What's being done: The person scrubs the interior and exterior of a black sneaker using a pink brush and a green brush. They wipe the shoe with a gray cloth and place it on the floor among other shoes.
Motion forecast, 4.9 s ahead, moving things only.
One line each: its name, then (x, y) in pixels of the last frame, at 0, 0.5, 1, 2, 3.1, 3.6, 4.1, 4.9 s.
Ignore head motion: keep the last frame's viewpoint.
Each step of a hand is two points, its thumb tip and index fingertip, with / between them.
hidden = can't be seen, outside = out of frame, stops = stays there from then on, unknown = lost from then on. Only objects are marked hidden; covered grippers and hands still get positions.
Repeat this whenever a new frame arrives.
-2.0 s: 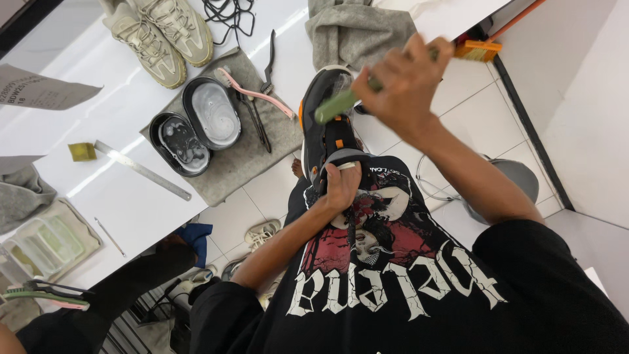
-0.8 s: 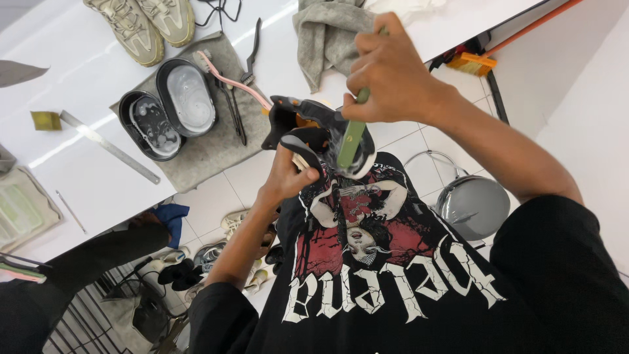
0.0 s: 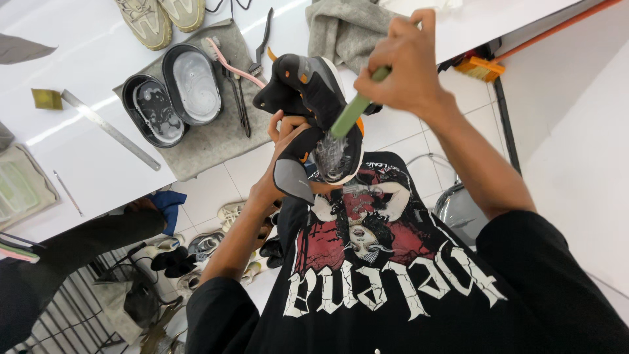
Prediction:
black and gray sneaker with orange accents: (314, 120) (307, 116) (306, 116) (316, 134) (304, 121) (238, 153) (195, 184) (197, 161)
green brush: (362, 98) (367, 123) (365, 134) (355, 93) (340, 29) (228, 80) (161, 124) (177, 97)
left hand: (340, 193)/(322, 147) (335, 191)/(319, 150) (330, 190)/(316, 156) (333, 213)/(317, 177) (286, 244)/(279, 152) (223, 177)/(234, 167) (181, 208)/(186, 193) (162, 185)/(181, 165)
right hand: (359, 83)/(375, 94) (372, 90)/(391, 105) (372, 87)/(381, 101) (356, 78)/(367, 89) (316, 99)/(318, 85) (235, 98)/(259, 108) (183, 135)/(163, 123) (200, 115)/(185, 97)

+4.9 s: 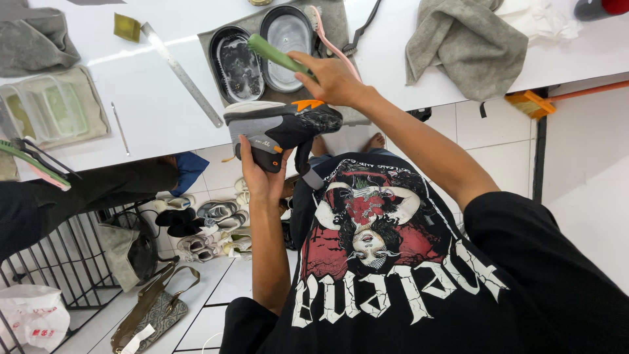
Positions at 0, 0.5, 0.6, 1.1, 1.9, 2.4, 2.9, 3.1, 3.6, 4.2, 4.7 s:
black and gray sneaker with orange accents: (280, 128) (337, 89) (342, 90) (389, 86) (393, 98) (392, 106) (395, 100) (410, 105) (427, 143) (409, 154) (415, 171)
green brush: (280, 59) (385, 94) (384, 108) (447, 89) (450, 117) (471, 113) (451, 142) (496, 101) (485, 123) (496, 120) (449, 144)
left hand: (244, 143)/(261, 128) (317, 108)/(339, 91) (331, 112)/(347, 94) (359, 108)/(386, 80) (378, 122)/(404, 107) (396, 139)/(399, 116) (383, 134)/(380, 125) (396, 115)/(401, 103) (452, 123)/(414, 154) (419, 102)/(403, 107) (419, 106)/(416, 150)
right hand: (297, 83)/(287, 61) (395, 116)/(390, 94) (393, 126)/(384, 105) (450, 116)/(453, 97) (453, 141)/(453, 124) (475, 138)/(477, 118) (471, 143)/(465, 126) (513, 105)/(501, 89) (482, 104)/(503, 111) (501, 101)/(519, 114) (468, 104)/(475, 110)

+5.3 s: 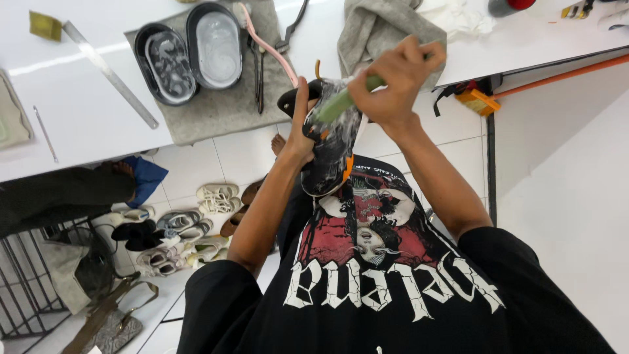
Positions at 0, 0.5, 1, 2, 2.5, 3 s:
black and gray sneaker with orange accents: (329, 138) (324, 134) (329, 146) (349, 143) (348, 143) (349, 157)
green brush: (354, 95) (351, 100) (346, 110) (362, 84) (361, 73) (373, 119)
left hand: (312, 103)/(325, 111) (322, 114)/(314, 96) (325, 170)/(318, 103) (332, 120)/(359, 115) (332, 129)/(342, 121) (322, 128)/(362, 165)
right hand: (353, 94)/(363, 106) (360, 91)/(369, 107) (359, 86)/(368, 99) (354, 76)/(370, 87) (360, 55)/(379, 65) (360, 84)/(378, 90)

